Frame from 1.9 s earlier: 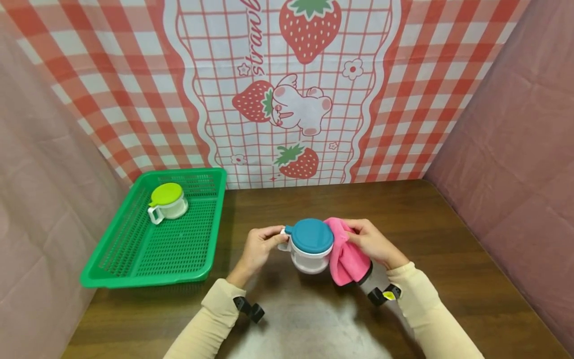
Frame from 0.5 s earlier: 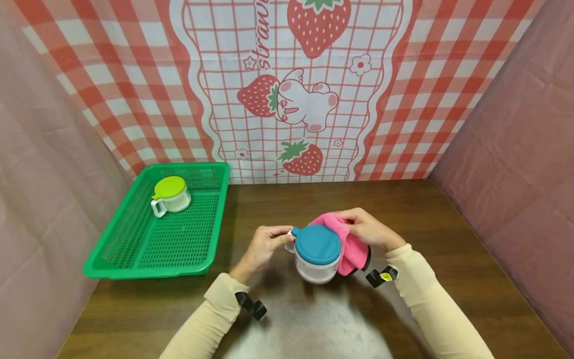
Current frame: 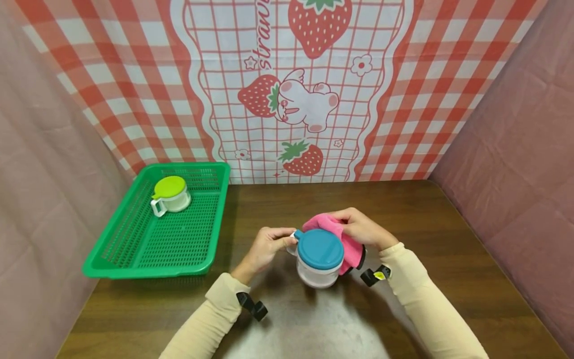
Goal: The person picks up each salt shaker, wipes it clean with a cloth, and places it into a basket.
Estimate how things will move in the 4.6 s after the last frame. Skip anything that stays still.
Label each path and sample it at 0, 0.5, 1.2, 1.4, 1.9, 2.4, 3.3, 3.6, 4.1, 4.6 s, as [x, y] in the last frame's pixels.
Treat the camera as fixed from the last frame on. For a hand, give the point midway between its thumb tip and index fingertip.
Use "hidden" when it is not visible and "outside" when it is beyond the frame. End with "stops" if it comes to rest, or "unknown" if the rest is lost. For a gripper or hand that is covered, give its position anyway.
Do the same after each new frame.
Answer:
salt shaker with blue lid: [319, 257] [322, 262] [320, 260] [316, 258] [307, 245] [306, 247] [312, 259] [315, 263] stops
pink cleaning cloth: [343, 241] [332, 233] [341, 241] [342, 243] [344, 253] [343, 254] [342, 249] [340, 247] [331, 241] [338, 248]
left hand: [304, 236] [308, 239] [305, 237] [301, 236] [291, 227] [291, 228] [298, 237] [302, 240] stops
right hand: [328, 225] [321, 227] [326, 227] [330, 226] [336, 227] [335, 229] [331, 229] [323, 229] [315, 232] [315, 235]

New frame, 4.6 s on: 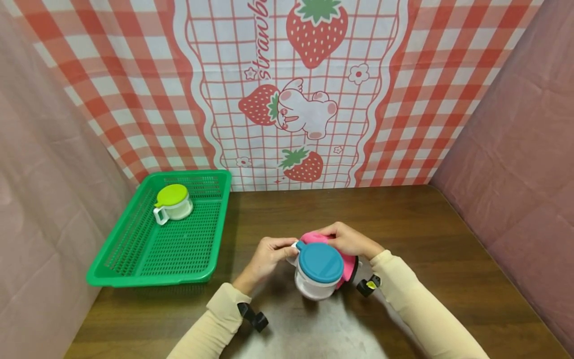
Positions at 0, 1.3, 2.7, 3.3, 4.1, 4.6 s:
salt shaker with blue lid: [319, 270] [306, 239] [296, 224] [304, 225] stops
pink cleaning cloth: [339, 253] [339, 249] [323, 250] [331, 249] stops
left hand: [305, 246] [289, 224] [279, 217] [287, 220] [290, 226] [290, 229]
right hand: [315, 240] [335, 225] [329, 227] [336, 225] stops

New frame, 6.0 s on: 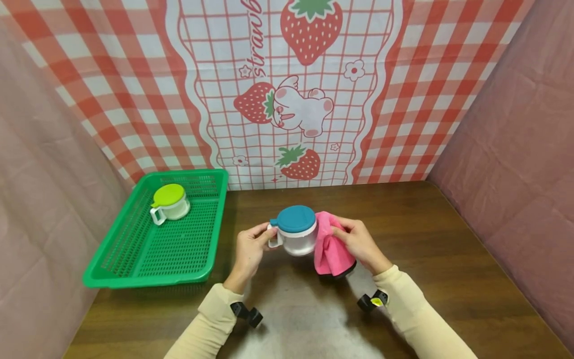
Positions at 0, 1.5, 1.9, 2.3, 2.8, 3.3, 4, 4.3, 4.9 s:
salt shaker with blue lid: [296, 230] [298, 235] [299, 237] [300, 239] [303, 241] [305, 244] [306, 247] [308, 250] [312, 252]
pink cleaning cloth: [332, 246] [338, 238] [336, 234] [332, 230] [334, 233] [330, 238] [323, 243] stops
left hand: [282, 225] [284, 229] [286, 230] [290, 232] [293, 233] [295, 235] [298, 238] [301, 241] [303, 243]
right hand: [331, 222] [332, 219] [332, 219] [329, 229] [329, 234] [328, 239] [315, 242] [314, 239] [319, 234]

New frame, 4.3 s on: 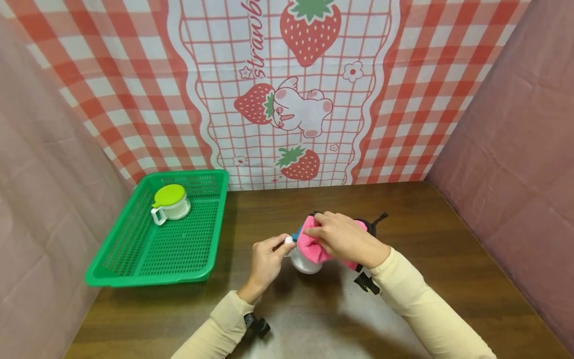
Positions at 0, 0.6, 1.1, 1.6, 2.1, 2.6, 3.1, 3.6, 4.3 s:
pink cleaning cloth: [322, 241] [325, 240] [330, 240] [335, 241] [334, 241] [334, 243] [331, 247] [325, 246] [322, 246]
right hand: [314, 237] [319, 233] [325, 231] [331, 232] [329, 232] [327, 234] [325, 239] [319, 241] [316, 238]

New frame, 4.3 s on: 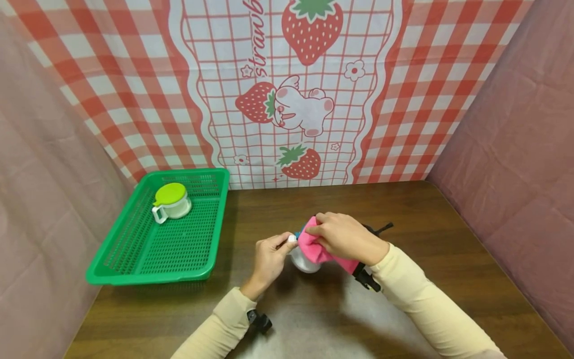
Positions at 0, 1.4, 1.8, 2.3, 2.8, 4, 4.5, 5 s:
salt shaker with blue lid: [308, 248] [311, 251] [305, 247] [301, 243] [297, 241] [293, 234] stops
pink cleaning cloth: [323, 245] [339, 246] [339, 248] [335, 250] [331, 250] [337, 252] [341, 253] [344, 250]
left hand: [303, 239] [303, 240] [299, 236] [293, 233] [288, 231] [280, 227] stops
right hand: [317, 237] [331, 233] [333, 237] [327, 239] [322, 237] [328, 237] [331, 238] [334, 235]

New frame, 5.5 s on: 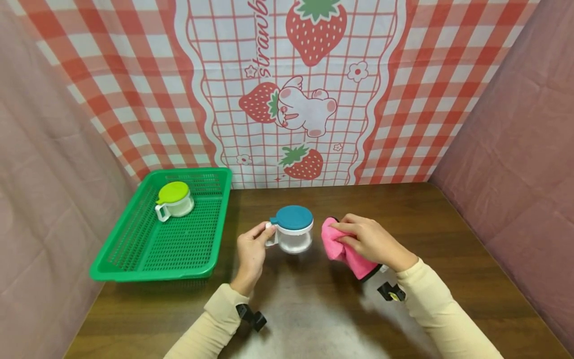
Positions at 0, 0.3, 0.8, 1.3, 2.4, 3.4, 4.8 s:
salt shaker with blue lid: [293, 228] [291, 227] [291, 226] [290, 226] [276, 216] [257, 204] [218, 192]
pink cleaning cloth: [347, 248] [350, 248] [354, 249] [357, 249] [367, 252] [373, 253] [382, 262]
left hand: [280, 223] [278, 222] [277, 222] [276, 221] [261, 210] [242, 200] [204, 190]
right hand: [338, 234] [339, 232] [343, 233] [346, 233] [356, 235] [364, 237] [371, 244]

